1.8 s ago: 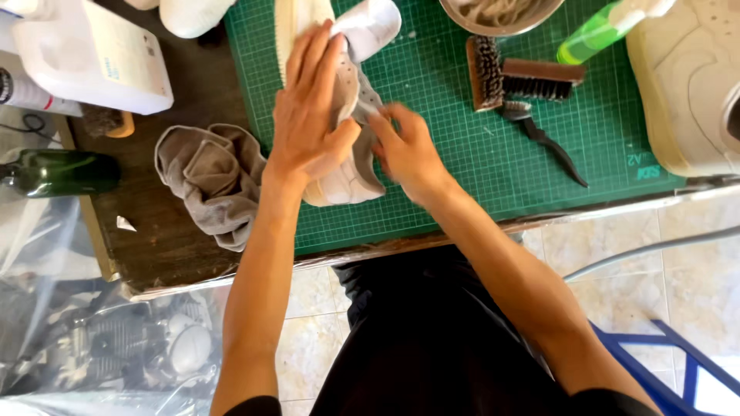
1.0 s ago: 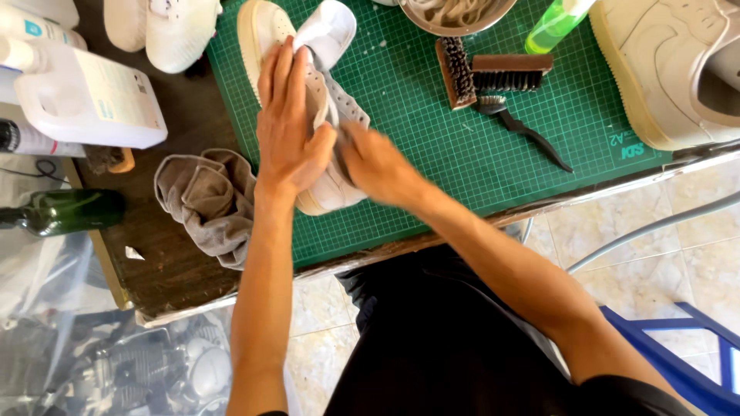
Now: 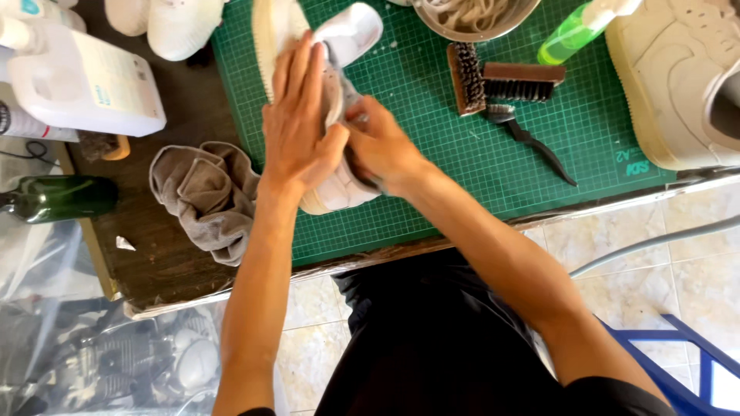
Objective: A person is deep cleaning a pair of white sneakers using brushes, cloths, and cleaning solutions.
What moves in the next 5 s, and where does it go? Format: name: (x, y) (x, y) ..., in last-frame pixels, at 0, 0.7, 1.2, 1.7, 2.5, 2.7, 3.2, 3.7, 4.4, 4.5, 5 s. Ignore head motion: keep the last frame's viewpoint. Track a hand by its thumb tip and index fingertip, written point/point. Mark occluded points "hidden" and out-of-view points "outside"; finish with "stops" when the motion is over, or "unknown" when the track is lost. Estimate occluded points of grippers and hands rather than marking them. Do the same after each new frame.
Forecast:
white unlaced sneaker: (324, 104) (317, 106) (324, 113) (318, 114) (313, 116) (297, 123) (303, 119) (294, 106) (315, 108) (313, 115) (311, 120)
gray long-handled shoe brush: (350, 124) (351, 133) (376, 124) (377, 139) (361, 181) (349, 158) (361, 149) (352, 165) (379, 163) (380, 163) (395, 165)
left hand: (343, 120)/(317, 43) (328, 115)/(307, 42) (337, 122)/(324, 52) (327, 116)/(306, 46) (330, 125)/(311, 49) (311, 118)/(287, 49) (324, 121)/(300, 49) (299, 117)/(284, 42) (333, 123)/(313, 45) (336, 126)/(317, 55) (338, 128)/(317, 54)
right hand: (336, 124)/(340, 122) (336, 131)/(350, 135) (380, 143)/(390, 149) (399, 147)/(394, 134) (360, 167)/(348, 185) (337, 138)/(314, 144) (354, 138)/(338, 148) (353, 162)/(333, 154) (419, 191)/(372, 153) (429, 180)/(379, 153) (420, 185)/(398, 156)

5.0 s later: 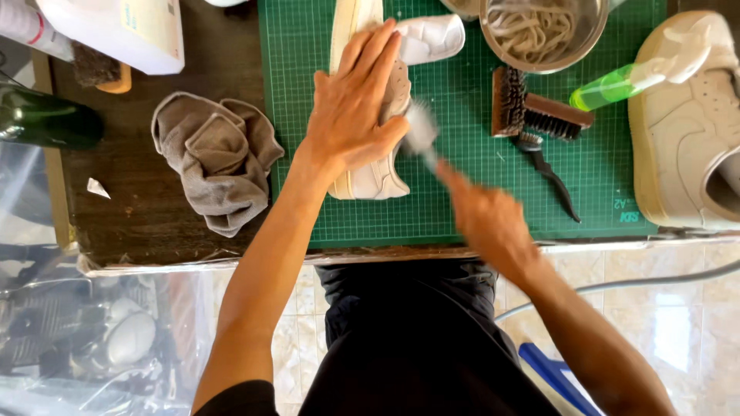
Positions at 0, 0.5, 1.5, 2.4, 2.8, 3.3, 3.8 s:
white unlaced sneaker: (372, 98) (373, 95) (359, 123) (365, 115) (361, 88) (367, 96) (370, 97)
gray long-handled shoe brush: (437, 164) (423, 139) (392, 140) (559, 51) (550, 34) (461, 235) (393, 148)
left hand: (399, 113)/(398, 34) (395, 116)/(398, 33) (341, 142)/(253, 87) (343, 79)/(326, 64) (332, 85)/(309, 39) (369, 112)/(344, 31) (386, 118)/(355, 36)
right hand: (457, 188)/(442, 156) (441, 161)/(424, 134) (415, 161)/(399, 159) (572, 69)/(562, 55) (560, 63)/(557, 44) (491, 275)/(473, 242) (410, 160)/(383, 135)

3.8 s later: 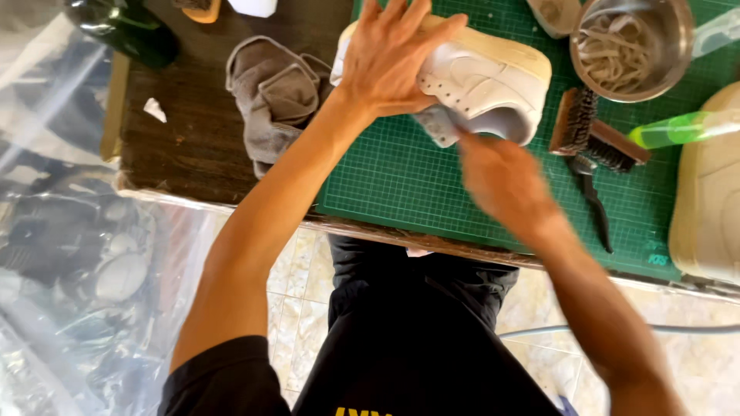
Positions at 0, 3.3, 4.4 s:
gray long-handled shoe brush: (465, 133) (452, 122) (482, 153)
left hand: (466, 102)/(461, 17) (465, 115)/(469, 41) (456, 116)/(474, 32)
right hand: (478, 148)/(458, 118) (469, 144)/(463, 99) (471, 169)/(492, 197)

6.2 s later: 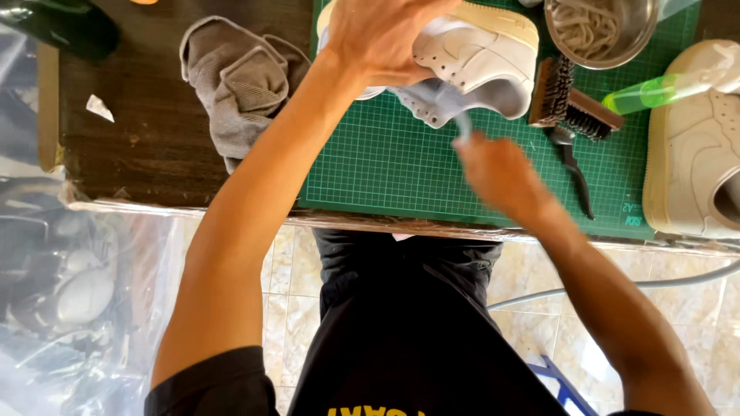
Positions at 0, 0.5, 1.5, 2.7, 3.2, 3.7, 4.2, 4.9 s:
gray long-handled shoe brush: (462, 125) (452, 125) (485, 154) (473, 154) (461, 144) (473, 117) (456, 111) (483, 125)
right hand: (457, 150)/(473, 162) (451, 145)/(457, 158) (485, 184)/(508, 207) (486, 191)/(480, 188) (470, 179)/(465, 184) (476, 133)/(473, 143) (458, 124)/(464, 147) (492, 150)/(474, 112)

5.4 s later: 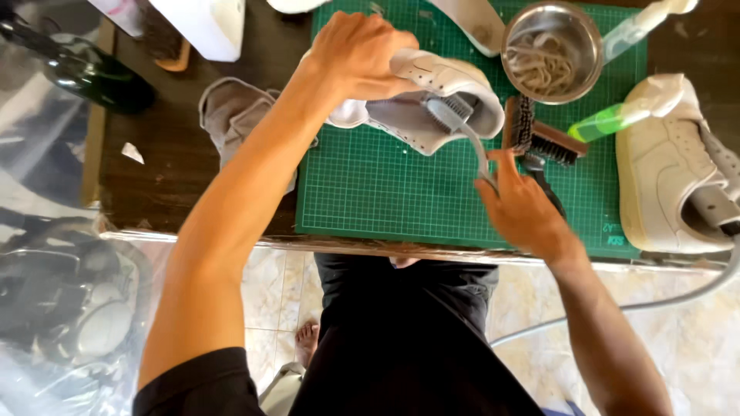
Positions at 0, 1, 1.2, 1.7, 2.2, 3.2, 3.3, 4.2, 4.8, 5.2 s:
white unlaced sneaker: (410, 98) (378, 91) (413, 73) (421, 43) (432, 27) (380, 21) (401, 25) (432, 56) (416, 95) (456, 101)
gray long-handled shoe brush: (478, 148) (438, 117) (455, 121) (490, 147) (551, 78) (534, 107) (458, 184) (424, 153) (426, 160) (438, 155)
left hand: (420, 84)/(409, 55) (321, 67)/(281, 51) (366, 67)/(341, 7) outside (415, 4)/outside (357, 5)/outside (385, 18)/outside (404, 76)/outside (395, 143)/(390, 63) (427, 151)/(426, 117)
right hand: (477, 180)/(482, 168) (446, 144)/(436, 139) (461, 149)/(448, 139) (499, 195)/(489, 159) (557, 101)/(550, 102) (545, 142)/(535, 132) (479, 212)/(464, 191) (450, 178)/(424, 153) (426, 158)/(403, 157) (449, 156)/(426, 161)

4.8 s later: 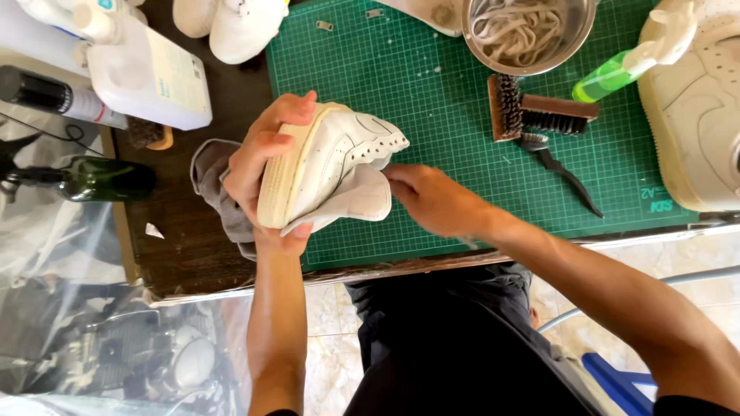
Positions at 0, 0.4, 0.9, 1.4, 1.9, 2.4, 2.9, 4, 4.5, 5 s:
white unlaced sneaker: (327, 164) (365, 165) (356, 166) (348, 166) (349, 133) (355, 144) (336, 149) (364, 62) (390, 71) (377, 80)
gray long-handled shoe brush: (399, 185) (409, 178) (405, 168) (402, 164) (401, 141) (395, 146) (390, 151) (406, 136) (417, 127) (419, 147)
left hand: (317, 222)/(290, 141) (341, 233)/(334, 194) (335, 234)/(302, 188) (340, 240)/(300, 166) (347, 218)/(311, 141) (350, 240)/(310, 158) (332, 224)/(298, 146) (296, 92)/outside (334, 121)/(332, 78) (326, 143)/(325, 110)
right hand: (396, 185)/(376, 187) (418, 179)/(400, 186) (422, 170)/(408, 172) (422, 169)/(404, 162) (415, 153)/(405, 165) (410, 176)/(414, 192) (412, 154)/(412, 159) (418, 149)/(406, 151) (442, 149)/(411, 132) (439, 153)/(405, 138)

